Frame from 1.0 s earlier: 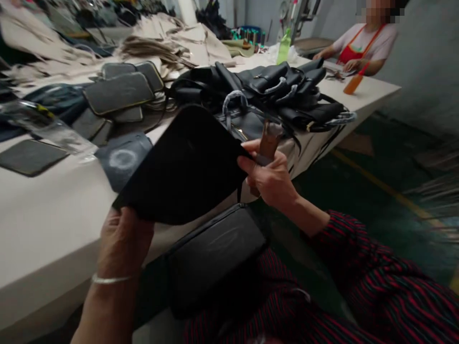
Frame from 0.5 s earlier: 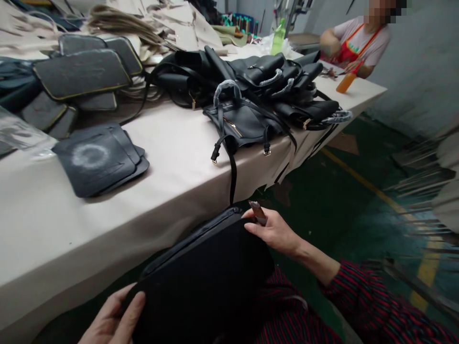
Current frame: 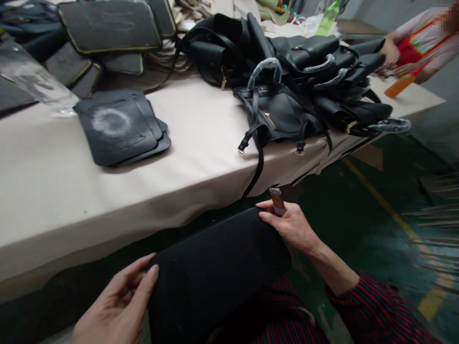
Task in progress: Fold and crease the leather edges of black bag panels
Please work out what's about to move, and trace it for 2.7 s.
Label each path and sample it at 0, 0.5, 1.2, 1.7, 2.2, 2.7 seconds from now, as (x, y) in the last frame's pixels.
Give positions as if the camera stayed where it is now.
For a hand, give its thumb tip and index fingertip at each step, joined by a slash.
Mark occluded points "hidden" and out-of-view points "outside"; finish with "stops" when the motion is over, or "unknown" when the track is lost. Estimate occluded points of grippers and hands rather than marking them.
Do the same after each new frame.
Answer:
black leather panel: (219, 270) (227, 265) (224, 271) (220, 270) (225, 259) (238, 262)
left hand: (161, 268)/(151, 256) (156, 269)/(153, 257) (149, 271)/(147, 256) (157, 272)/(152, 257) unknown

